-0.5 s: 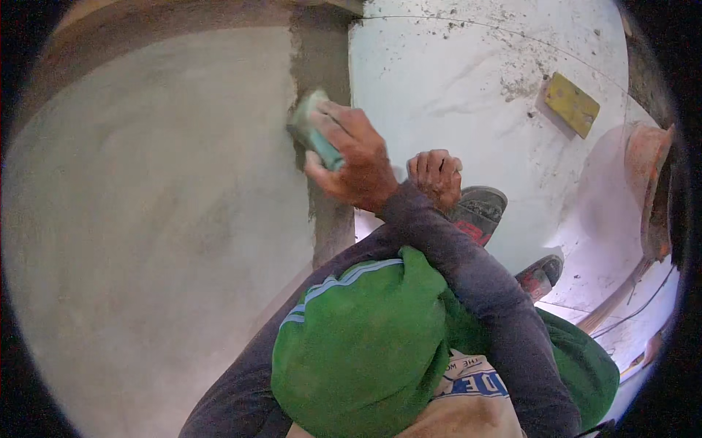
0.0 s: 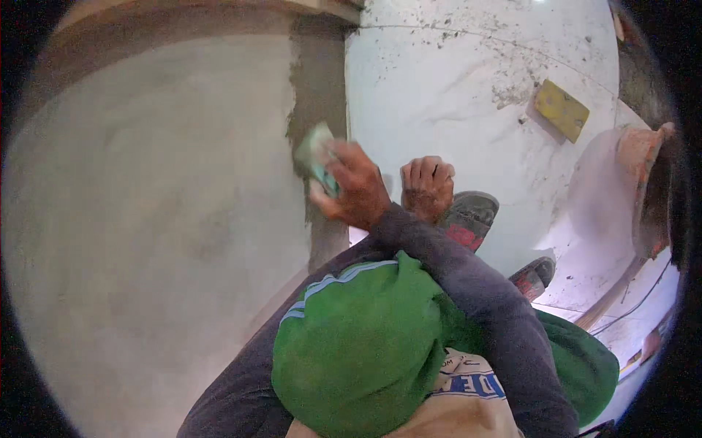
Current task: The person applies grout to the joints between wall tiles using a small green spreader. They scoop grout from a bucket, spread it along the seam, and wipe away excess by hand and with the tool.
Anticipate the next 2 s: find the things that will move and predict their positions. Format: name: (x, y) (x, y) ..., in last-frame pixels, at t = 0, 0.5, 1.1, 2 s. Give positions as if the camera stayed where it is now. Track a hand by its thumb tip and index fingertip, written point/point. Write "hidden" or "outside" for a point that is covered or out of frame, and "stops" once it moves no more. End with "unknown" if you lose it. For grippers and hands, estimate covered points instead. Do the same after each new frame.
small green sponge float: (319, 160) (340, 179) (339, 121) (365, 173)
right hand: (323, 186)/(320, 154) (337, 190)/(337, 160) (330, 136)/(339, 105) (357, 169)/(365, 148)

